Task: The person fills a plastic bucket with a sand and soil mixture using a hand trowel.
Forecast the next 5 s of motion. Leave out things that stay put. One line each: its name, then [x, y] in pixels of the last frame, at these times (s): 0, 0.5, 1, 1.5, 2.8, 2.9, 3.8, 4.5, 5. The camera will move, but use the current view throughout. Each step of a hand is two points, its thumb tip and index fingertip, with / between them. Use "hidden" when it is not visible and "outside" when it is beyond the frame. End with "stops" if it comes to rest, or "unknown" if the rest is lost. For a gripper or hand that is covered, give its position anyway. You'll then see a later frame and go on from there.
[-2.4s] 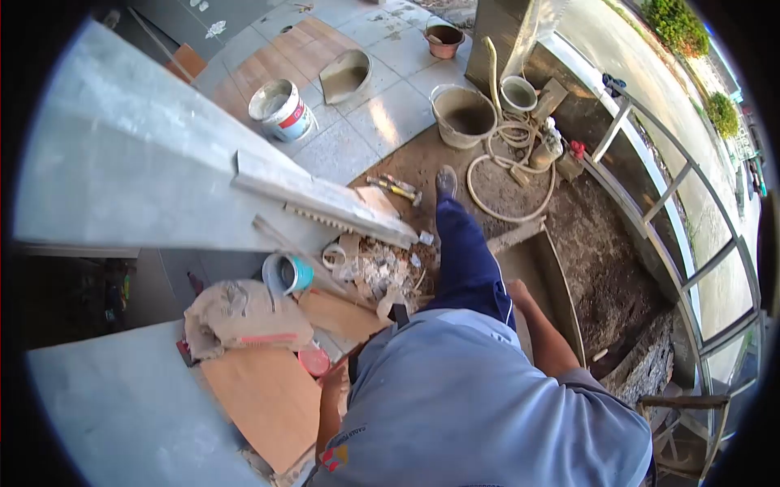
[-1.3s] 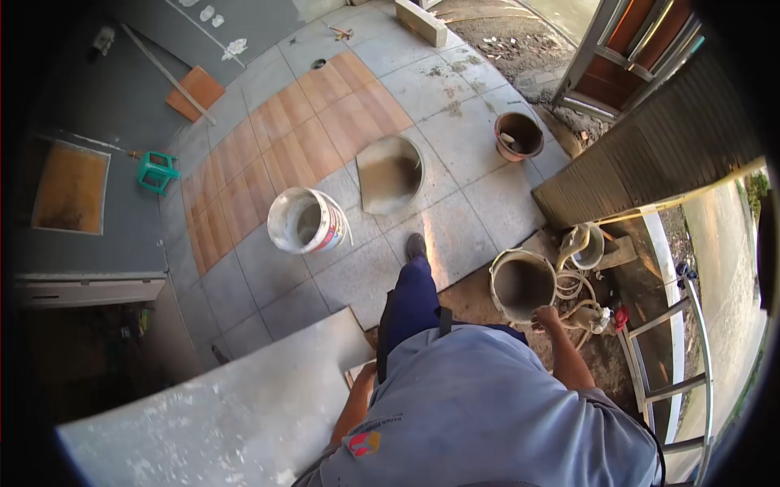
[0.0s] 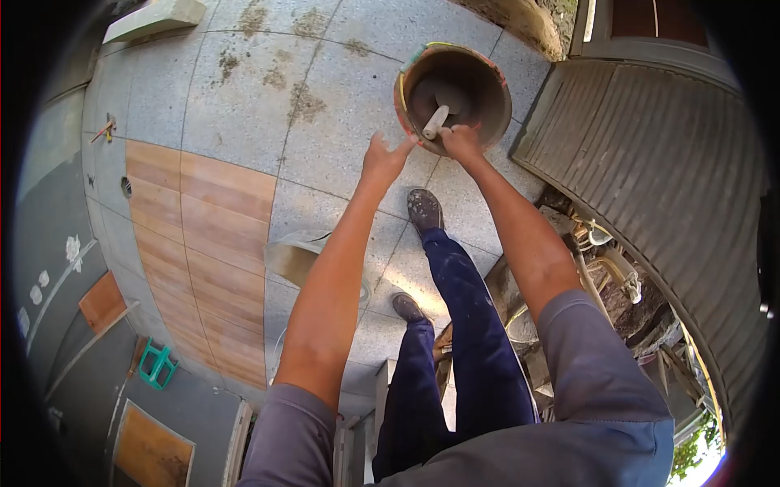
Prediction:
orange plastic bucket with yellow handle: [452, 100] [440, 114] [358, 342] [370, 423] [621, 391] [628, 390] [662, 361] [662, 354] [656, 348]
short rounded trowel with pale handle: [444, 110] [484, 112] [525, 418] [503, 448] [540, 443] [548, 442] [589, 417] [628, 406] [633, 381]
left hand: [413, 140]/[379, 132] [411, 128]/[405, 124] [315, 370]/[309, 348] [330, 447]/[323, 429] [625, 414]/[623, 407] [632, 413]/[631, 405] [671, 372]/[671, 367] [672, 361]/[670, 358] [664, 354]/[663, 352]
right hand: [440, 133]/[447, 140] [468, 148]/[478, 144] [506, 408]/[511, 404] [485, 435]/[482, 429] [525, 436]/[521, 434] [535, 433]/[530, 432] [580, 410]/[577, 410] [620, 397]/[616, 398] [628, 375]/[623, 375]

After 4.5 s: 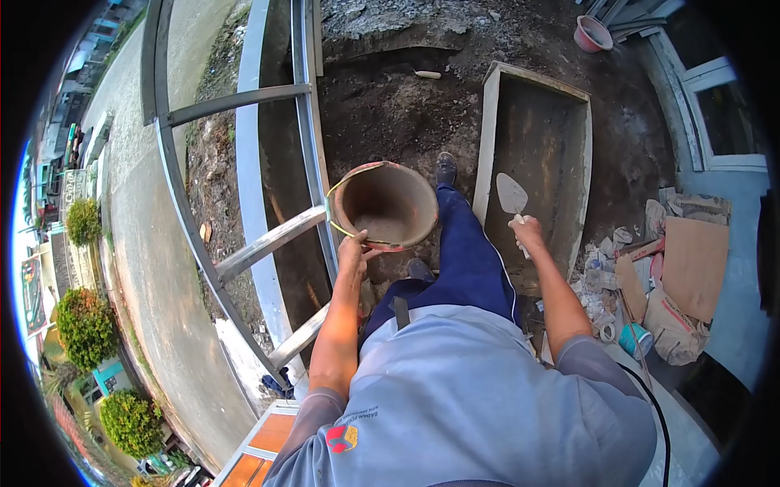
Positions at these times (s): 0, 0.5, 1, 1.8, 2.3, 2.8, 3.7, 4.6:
orange plastic bucket with yellow handle: [384, 207] [396, 151] [379, 146] [383, 168] [389, 162] [394, 155] [382, 146] [379, 148]
short rounded trowel with pale handle: [514, 205] [477, 132] [458, 104] [498, 247] hidden hidden hidden hidden
long pointed trowel with cream handle: [416, 72] [416, 72] [416, 72] hidden hidden [413, 73] [438, 102] [434, 105]
left hand: [364, 230]/[368, 231] [379, 168]/[381, 171] [372, 163]/[371, 164] [364, 166]/[365, 175] [368, 158]/[368, 164] [383, 162]/[380, 170] [383, 152]/[377, 159] [380, 150]/[370, 161]
right hand: [511, 222]/[516, 227] [478, 145]/[485, 149] [456, 114]/[461, 120] [495, 249]/[496, 256] [496, 231]/[500, 234] [422, 72]/[425, 72] [431, 102]/[438, 105] [430, 108]/[438, 109]

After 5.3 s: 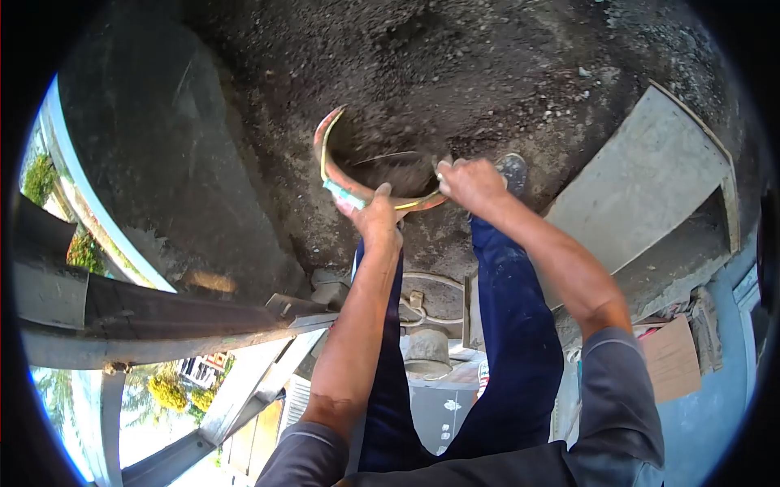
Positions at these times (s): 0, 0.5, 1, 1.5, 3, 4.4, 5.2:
orange plastic bucket with yellow handle: [381, 161] [386, 162] [384, 160] [381, 160] [387, 163] [386, 182] [383, 145]
long pointed trowel with cream handle: [412, 168] [544, 69] [430, 141] [424, 34] [530, 85] [478, 143] [572, 97]
left hand: [388, 185]/[363, 186] [386, 188]/[364, 187] [388, 185]/[370, 187] [389, 176]/[366, 187] [394, 186]/[363, 185] [341, 227]/[327, 197] [346, 200]/[321, 194]
right hand: [453, 175]/[459, 171] [543, 71]/[550, 78] [464, 163]/[465, 157] [437, 42]/[443, 39] [526, 115]/[532, 119] [459, 183]/[460, 181] [555, 106]/[557, 115]

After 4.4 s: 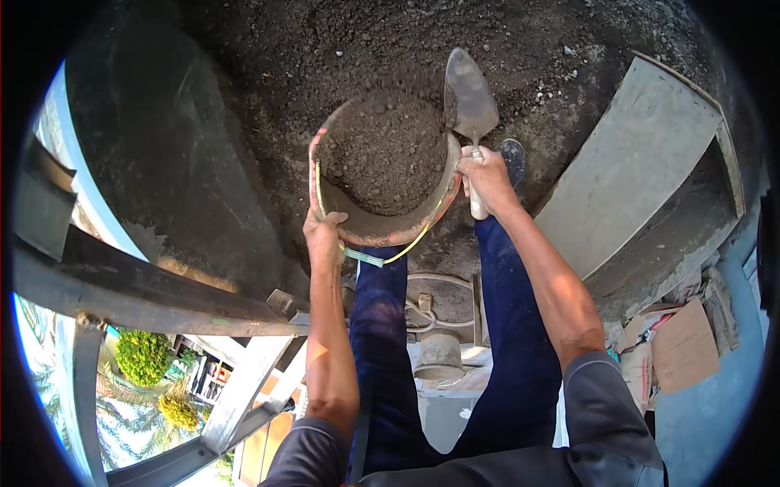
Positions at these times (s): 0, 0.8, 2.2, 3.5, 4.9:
orange plastic bucket with yellow handle: [384, 168] [379, 133] stops
long pointed trowel with cream handle: [472, 122] [559, 78] [495, 76] [458, 19] [503, 65]
left hand: [340, 216]/[326, 188] [345, 190]/[321, 187] [446, 236]/[450, 228] [441, 226]/[450, 212] [346, 216]/[343, 211]
right hand: [457, 163]/[458, 162] [545, 86]/[549, 95] [494, 89]/[501, 96] [457, 24]/[465, 32] [379, 235]/[388, 219]

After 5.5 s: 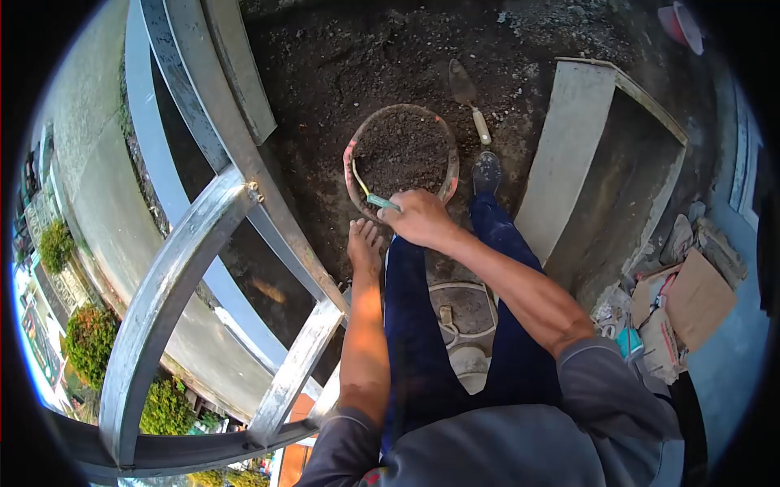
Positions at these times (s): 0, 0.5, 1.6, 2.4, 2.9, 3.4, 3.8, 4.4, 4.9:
orange plastic bucket with yellow handle: [401, 162] [528, 348] [586, 300] [616, 310] [545, 277] [394, 236] [375, 213] [376, 222] [365, 237]
long pointed trowel with cream handle: [468, 97] [468, 97] [468, 97] [468, 97] [468, 97] [468, 97] [468, 97] [470, 94] [438, 173]
left hand: [350, 221]/[365, 219] [453, 275]/[476, 254] [581, 273]/[569, 267] [640, 332]/[637, 297] [466, 243]/[486, 244] [358, 264]/[357, 253] [333, 257]/[352, 252] [367, 262]/[360, 259] [362, 278]/[362, 277]
right hand: [384, 215]/[399, 218] [533, 481]/[531, 467] [612, 323]/[600, 331] [619, 320]/[616, 311] [593, 357]/[583, 363] [381, 298]/[386, 289] [388, 272]/[391, 265] [472, 109]/[478, 107] [459, 173]/[462, 168]

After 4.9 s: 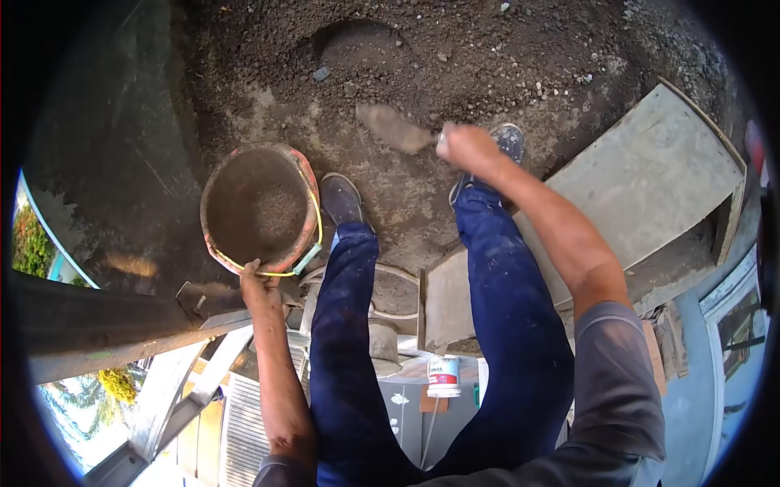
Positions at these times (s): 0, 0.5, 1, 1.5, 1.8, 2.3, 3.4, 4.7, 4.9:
orange plastic bucket with yellow handle: [261, 209] [264, 210] [265, 207] [271, 207] [267, 205] [270, 206] [274, 203] [304, 56] [313, 46]
long pointed trowel with cream handle: [412, 134] [528, 1] [370, 60] [289, 124] [308, 25] [294, 133] outside [580, 133] [524, 106]
left hand: [253, 262]/[254, 258] [259, 261]/[258, 258] [260, 258]/[258, 255] [274, 257]/[268, 246] [269, 253]/[269, 247] [271, 255]/[267, 246] [275, 253]/[268, 243] [262, 84]/[221, 65] [279, 61]/[239, 34]
right hand: [445, 145]/[454, 140] [517, 29]/[529, 37] [396, 70]/[410, 65] [325, 123]/[336, 118] [319, 38]/[338, 35] [329, 128]/[341, 123] [525, 8]/[538, 5] [548, 136]/[550, 144] [493, 101]/[497, 108]

